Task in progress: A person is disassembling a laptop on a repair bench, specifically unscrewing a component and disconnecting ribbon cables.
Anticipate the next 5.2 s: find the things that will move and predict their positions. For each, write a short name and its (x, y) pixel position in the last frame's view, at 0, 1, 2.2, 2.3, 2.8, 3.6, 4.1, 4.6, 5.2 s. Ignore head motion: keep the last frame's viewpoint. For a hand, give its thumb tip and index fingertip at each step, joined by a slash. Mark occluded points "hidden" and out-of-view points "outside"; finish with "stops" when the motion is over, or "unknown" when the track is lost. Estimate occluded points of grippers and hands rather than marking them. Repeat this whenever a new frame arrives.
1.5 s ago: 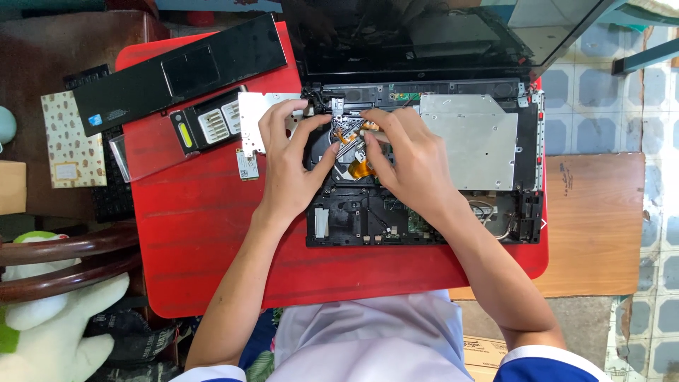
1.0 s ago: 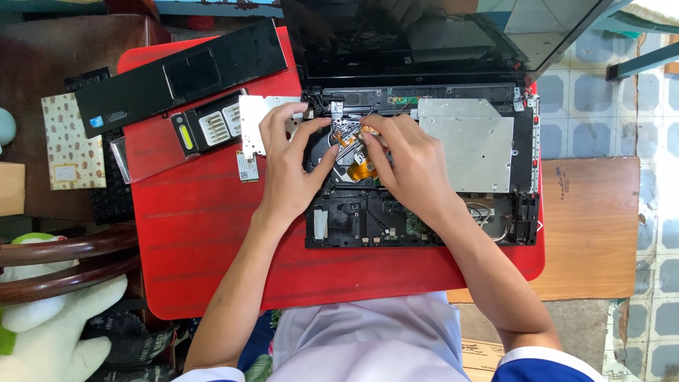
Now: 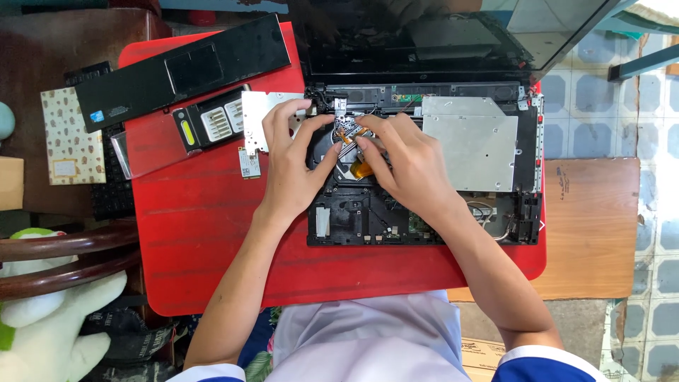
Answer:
small silver-white screwdriver: (377, 142) (373, 143) (363, 156) (363, 157) (360, 157) (360, 155) (355, 156) hidden hidden
right hand: (364, 140)/(356, 122) (364, 139)/(355, 126) (347, 154)/(340, 137) (349, 153)/(340, 137) (349, 154)/(337, 139) (351, 154)/(339, 138) (352, 157)/(337, 140) (348, 159)/(340, 146) (350, 156)/(334, 140)

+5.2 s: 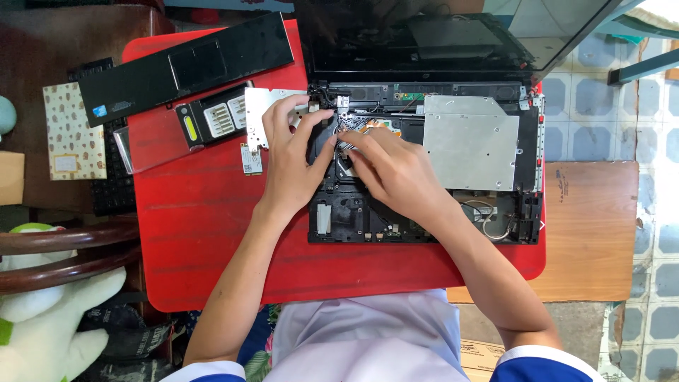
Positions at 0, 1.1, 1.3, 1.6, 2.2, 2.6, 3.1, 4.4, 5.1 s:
small silver-white screwdriver: hidden hidden hidden (371, 143) (374, 125) (375, 111) hidden hidden hidden
right hand: (352, 152)/(337, 136) (350, 155)/(339, 136) (352, 153)/(339, 140) (361, 145)/(351, 131) (346, 116)/(358, 107) (359, 111)/(351, 94) (357, 110)/(355, 98) (355, 112)/(334, 92) (349, 110)/(335, 92)

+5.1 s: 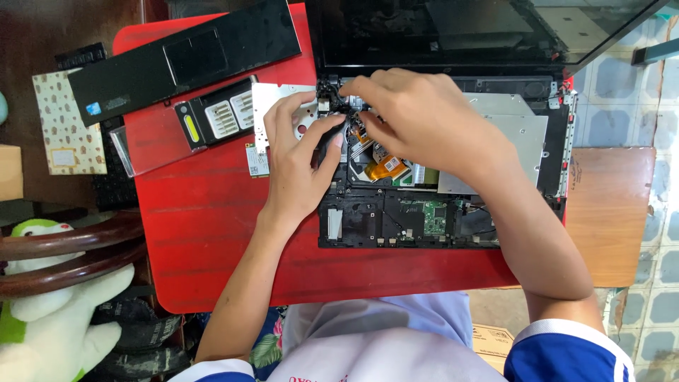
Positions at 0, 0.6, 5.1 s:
right hand: (366, 113)/(351, 93) (369, 117)/(338, 97) (367, 120)/(360, 104)

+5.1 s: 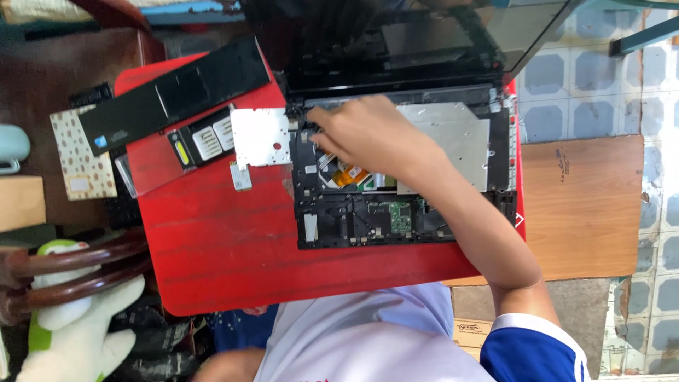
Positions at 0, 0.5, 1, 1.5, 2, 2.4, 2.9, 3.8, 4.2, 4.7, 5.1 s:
right hand: (320, 136)/(317, 122) (322, 132)/(301, 114) (319, 123)/(311, 111) (308, 124)/(316, 122) (316, 125)/(312, 119) (315, 124)/(309, 118) (315, 128)/(309, 120) (323, 130)/(304, 113) (325, 122)/(315, 113) (375, 122)/(367, 105) (382, 122)/(374, 110)

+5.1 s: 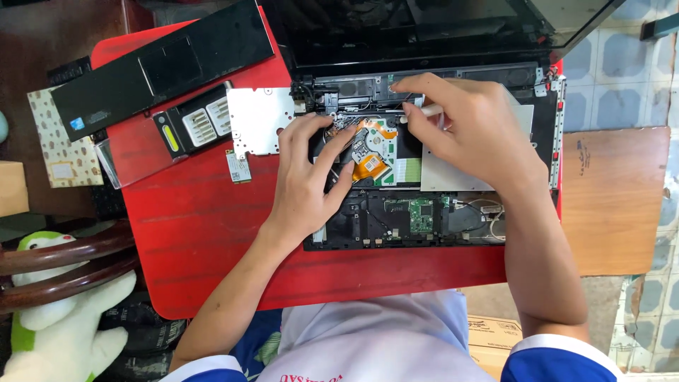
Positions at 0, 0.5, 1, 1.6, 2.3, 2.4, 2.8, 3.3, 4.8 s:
small silver-white screwdriver: (430, 109) (432, 109) (430, 110) (429, 111) (427, 122) (425, 125) hidden hidden hidden
left hand: (350, 158)/(350, 127) (391, 185)/(402, 156) (397, 186)/(399, 149) (395, 184)/(399, 145) (394, 183)/(400, 146) (395, 183)/(400, 145) (393, 184)/(396, 150) stops
right hand: (409, 106)/(400, 91) (408, 105)/(400, 90) (400, 120)/(382, 88) (413, 112)/(406, 81) (411, 119)/(401, 99) (411, 123)/(401, 104) (387, 129)/(393, 114) (400, 121)/(390, 108) (383, 128)/(373, 115)

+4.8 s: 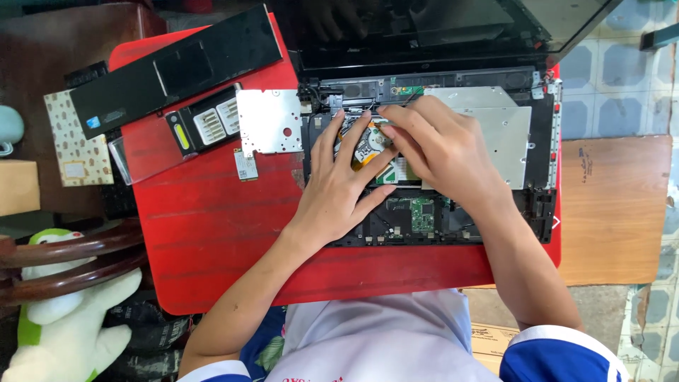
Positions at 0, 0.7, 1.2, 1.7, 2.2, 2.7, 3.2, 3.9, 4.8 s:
right hand: (386, 125)/(376, 113) (387, 131)/(378, 128) (386, 130)/(369, 114) (390, 125)/(377, 110) (388, 126)/(376, 112) (390, 127)/(377, 102) (389, 126)/(377, 110) (388, 125)/(379, 104) (389, 123)/(383, 110)

